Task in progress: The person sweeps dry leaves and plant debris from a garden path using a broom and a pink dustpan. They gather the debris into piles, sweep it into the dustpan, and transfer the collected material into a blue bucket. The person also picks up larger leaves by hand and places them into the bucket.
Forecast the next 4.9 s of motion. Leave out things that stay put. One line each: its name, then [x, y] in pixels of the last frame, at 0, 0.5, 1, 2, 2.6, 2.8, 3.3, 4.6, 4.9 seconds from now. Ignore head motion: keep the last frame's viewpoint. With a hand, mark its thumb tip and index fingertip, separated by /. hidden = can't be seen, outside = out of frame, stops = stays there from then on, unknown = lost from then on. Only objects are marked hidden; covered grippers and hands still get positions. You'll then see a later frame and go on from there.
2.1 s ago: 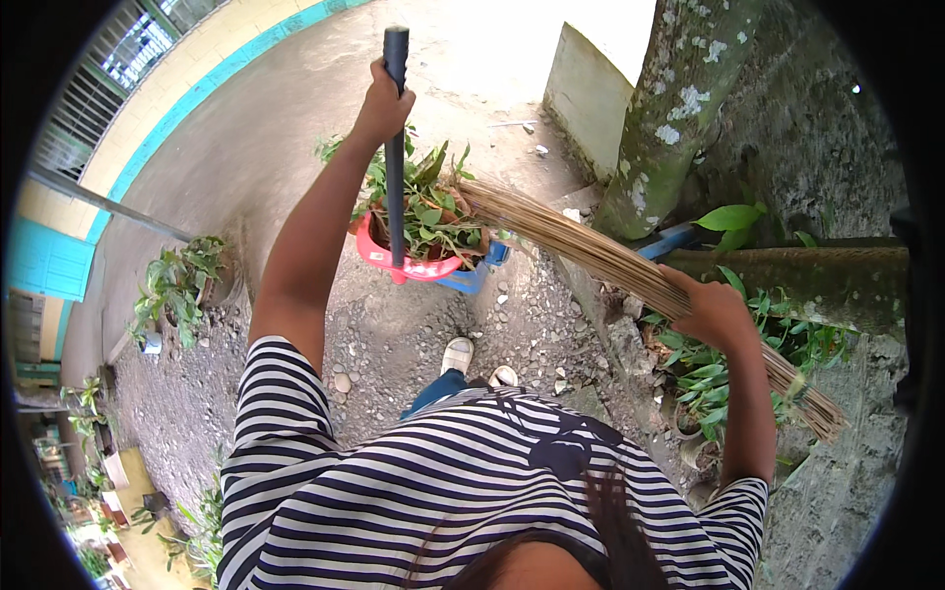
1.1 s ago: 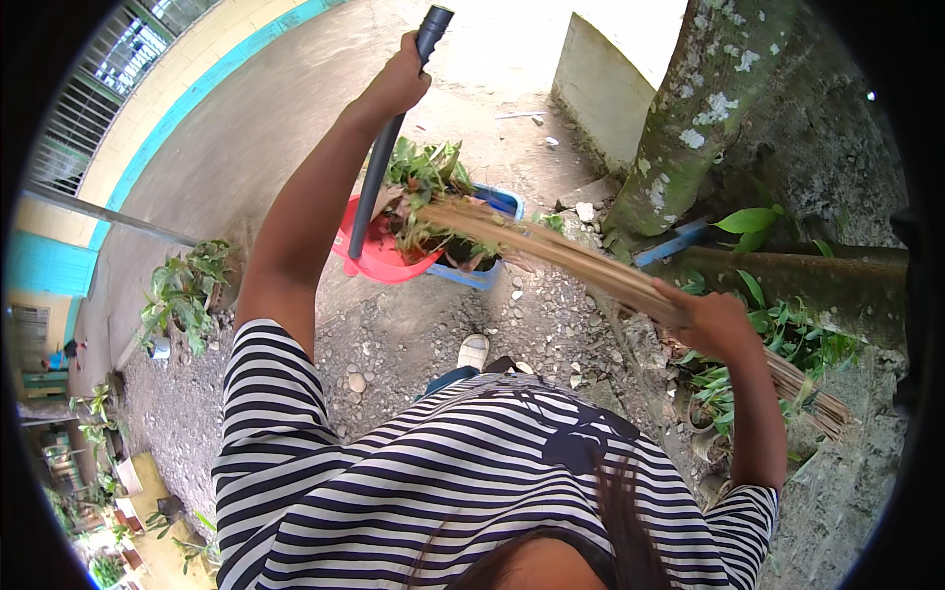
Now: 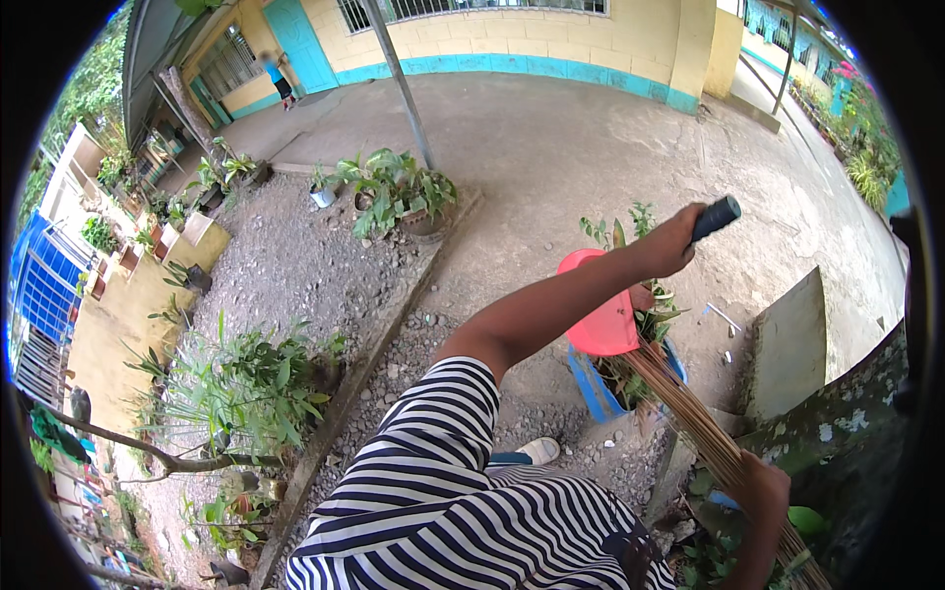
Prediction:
pink dustpan with black handle: [598, 307] [612, 317] [619, 322] outside outside outside outside outside outside
brown stick broom: [716, 450] [727, 480] [719, 521] outside outside outside outside outside outside
clump of green and brown plant debris: [644, 302] [648, 326] [643, 329] [643, 363] stops
left hand: [694, 245]/[708, 209] [690, 275]/[705, 249] [708, 279]/[722, 250] outside outside outside outside outside outside
right hand: [734, 495]/[748, 450] [737, 497]/[743, 470] outside/[750, 545] [333, 581]/outside [345, 564]/[344, 568] [338, 559]/[337, 563] outside outside outside

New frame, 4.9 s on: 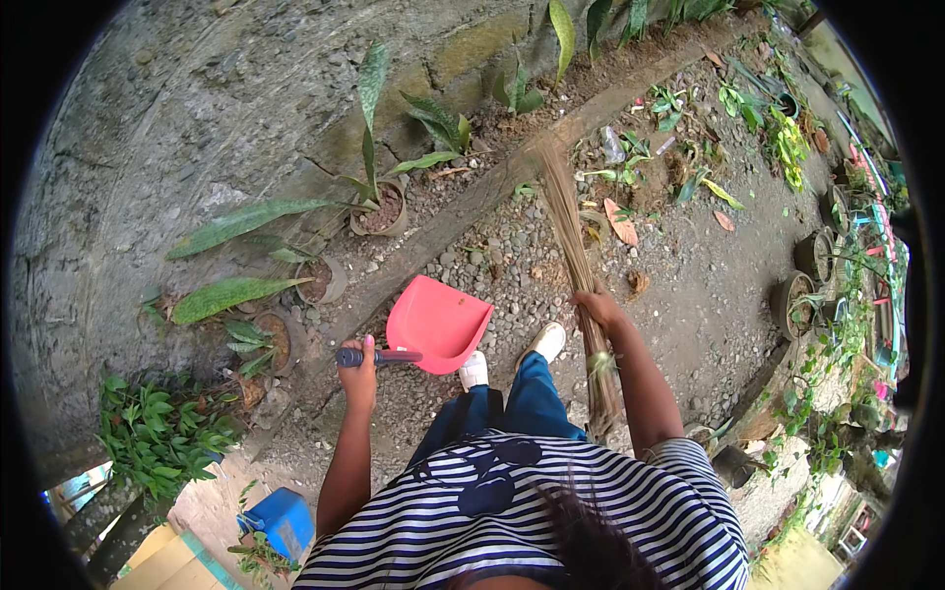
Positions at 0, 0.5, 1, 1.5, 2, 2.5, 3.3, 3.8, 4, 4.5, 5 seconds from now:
pink dustpan with black handle: [436, 324] [470, 315] [475, 315] [482, 313] [496, 296] [520, 271] [537, 233] [560, 209] [568, 200] [553, 190] [558, 193]
brown stick broom: [582, 280] [655, 278] [642, 301] [613, 320] [676, 331] [632, 320] [648, 264] [648, 265] [683, 246] [678, 234] [704, 226]
left hand: [368, 339]/[365, 351] [387, 324]/[383, 337] [399, 326]/[389, 331] [407, 318]/[398, 329] [421, 301]/[412, 310] [438, 268]/[428, 278] [466, 223]/[455, 232] [503, 198]/[490, 204] [514, 183]/[500, 188] [502, 174]/[489, 179] [511, 179]/[499, 185]
right hand: [571, 301]/[576, 287] [641, 303]/[645, 287] [634, 322]/[636, 306] [609, 342]/[605, 322] [677, 357]/[679, 337] [639, 339]/[634, 324] [650, 280]/[649, 270] [656, 285]/[652, 273] [674, 254]/[674, 244] [670, 249]/[672, 231] [699, 245]/[702, 230]

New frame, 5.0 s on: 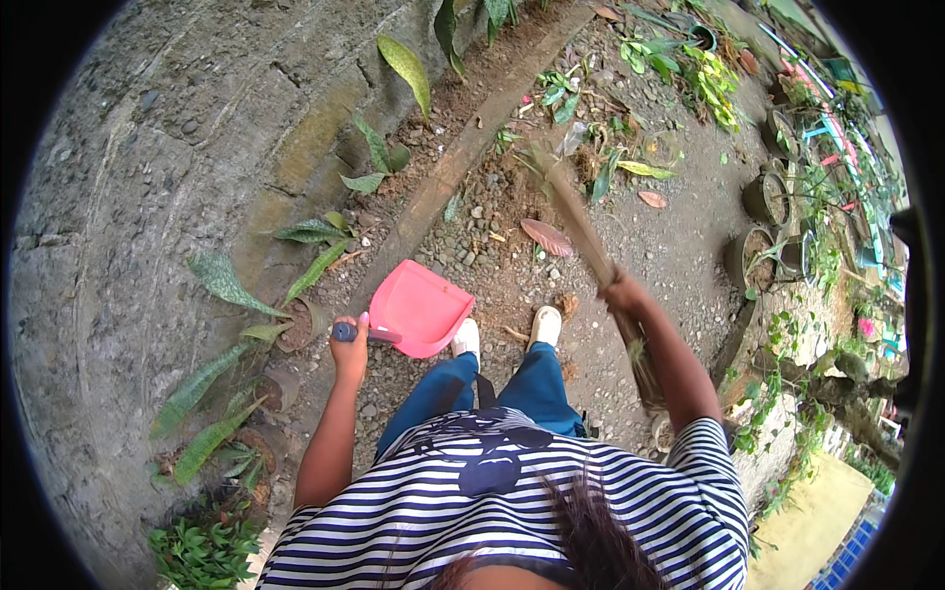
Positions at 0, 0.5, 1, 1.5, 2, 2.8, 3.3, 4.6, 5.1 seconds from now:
pink dustpan with black handle: [418, 308] [441, 317] [471, 325] [486, 309] [499, 297] [510, 287] [525, 277] [579, 158] [589, 124]
brown stick broom: [602, 270] [556, 303] [616, 265] [663, 271] [702, 275] [690, 304] [698, 324] [674, 225] [663, 264]
large reddish-brown dry leaf: [546, 237] [546, 237] [546, 237] [546, 237] [586, 148] [568, 149] stops
left hand: [366, 316]/[357, 327] [388, 343]/[386, 357] [417, 362]/[414, 374] [426, 347]/[419, 359] [431, 324]/[425, 336] [436, 307]/[425, 319] [452, 281]/[440, 294] [523, 108]/[510, 111] [548, 91]/[535, 90]
right hand: [597, 298]/[602, 271] [579, 319]/[569, 302] [633, 289]/[622, 263] [671, 304]/[664, 279] [702, 312]/[701, 285] [683, 321]/[679, 302] [693, 340]/[693, 323] [668, 228]/[663, 228] [661, 280]/[656, 280]

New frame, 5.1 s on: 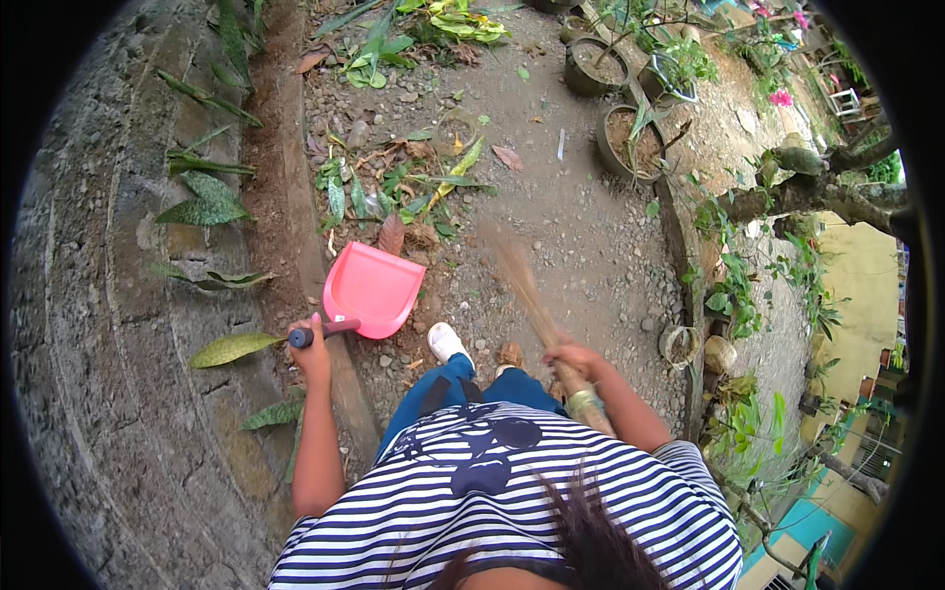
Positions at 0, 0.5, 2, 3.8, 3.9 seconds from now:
pink dustpan with black handle: [371, 291] [381, 295] [462, 193] [459, 79] [457, 80]
brown stick broom: [543, 327] [594, 269] [610, 147] [542, 65] [539, 64]
left hand: [314, 316]/[308, 326] [321, 301]/[320, 315] [382, 233]/[379, 247] [401, 109]/[398, 122] [400, 109]/[398, 122]
right hand: [550, 357]/[550, 340] [602, 327]/[598, 309] [615, 180]/[607, 176] [581, 76]/[576, 67] [576, 76]/[569, 66]

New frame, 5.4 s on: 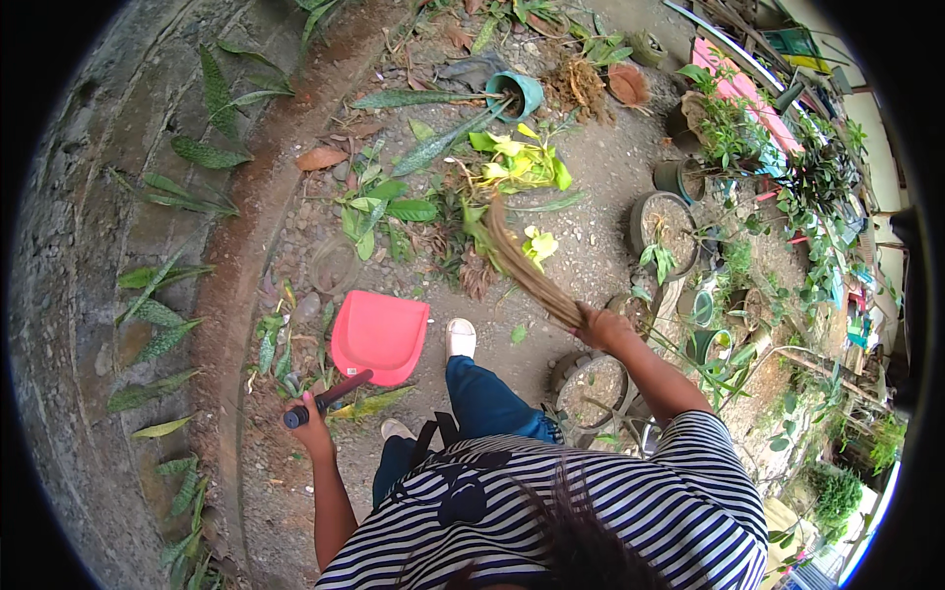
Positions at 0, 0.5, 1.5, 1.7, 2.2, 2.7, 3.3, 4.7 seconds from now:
pink dustpan with black handle: [378, 336] [376, 328] [357, 388] [358, 398] [350, 407] [352, 446] [327, 518] [344, 485]
brown stick broom: [549, 295] [642, 292] [535, 303] [537, 329] [625, 262] [510, 340] [422, 439] [428, 404]
yellow-green leafy plant cutting: [511, 184] [438, 213] [407, 255] [392, 273] [418, 260] [399, 287] [298, 359] [297, 351]
left hand: [304, 394]/[303, 404] [299, 369]/[298, 380] [321, 445]/[326, 455] [323, 453]/[327, 461] [318, 462]/[322, 470] [339, 490]/[341, 498] [332, 546]/[340, 549] [340, 533]/[348, 538]
right hand: [567, 331]/[581, 301] [687, 333]/[688, 299] [572, 335]/[575, 291] [589, 366]/[591, 320] [658, 301]/[661, 279] [551, 364]/[549, 319] [486, 443]/[472, 411] [472, 422]/[465, 384]

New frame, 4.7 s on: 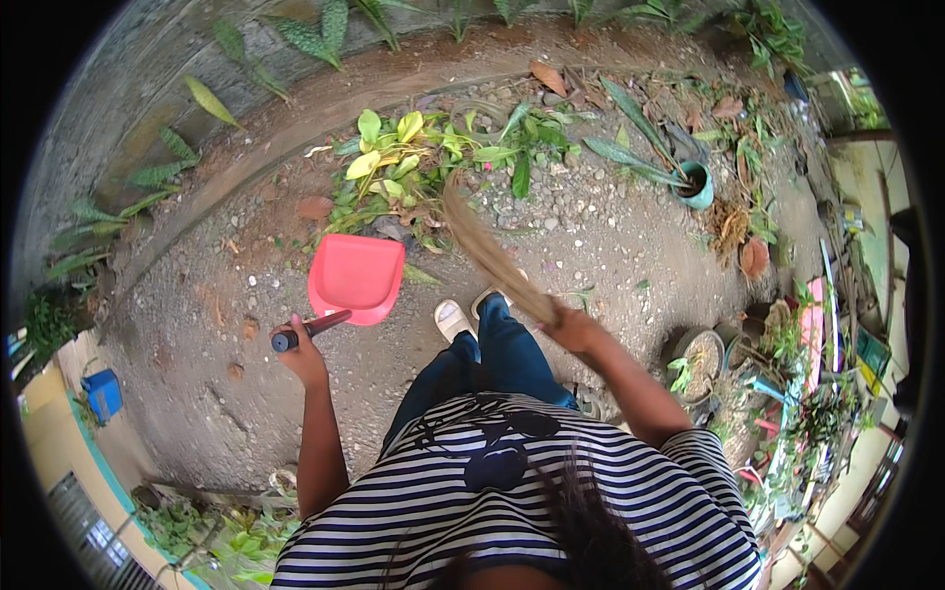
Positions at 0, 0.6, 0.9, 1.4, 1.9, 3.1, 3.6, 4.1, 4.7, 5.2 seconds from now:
pink dustpan with black handle: [354, 279] [393, 295] [399, 301] [403, 301] [409, 297] [485, 243] [518, 215] [525, 210] [507, 229] [521, 227]
brown stick broom: [514, 282] [612, 373] [650, 384] [622, 368] [660, 300] [664, 197] [619, 140] [700, 158] [677, 210] [640, 224]
yellow-green leafy plant cutting: [396, 162] [409, 161] [409, 161] [409, 161] [409, 161] [409, 161] [409, 161] [409, 161] [409, 161] [418, 157]
left hand: [295, 319]/[296, 332] [334, 299]/[325, 308] [337, 304]/[330, 313] [331, 302]/[326, 314] [331, 306]/[328, 321] [379, 292]/[374, 308] [415, 287]/[407, 303] [429, 283]/[421, 296] [411, 283]/[405, 298] [402, 225]/[394, 243]
right hand: [539, 326]/[553, 296] [626, 412]/[643, 390] [670, 430]/[680, 411] [647, 420]/[657, 398] [660, 337]/[670, 330] [696, 225]/[688, 206] [642, 168]/[645, 166] [714, 193]/[714, 182] [709, 242]/[703, 225] [673, 263]/[672, 243]

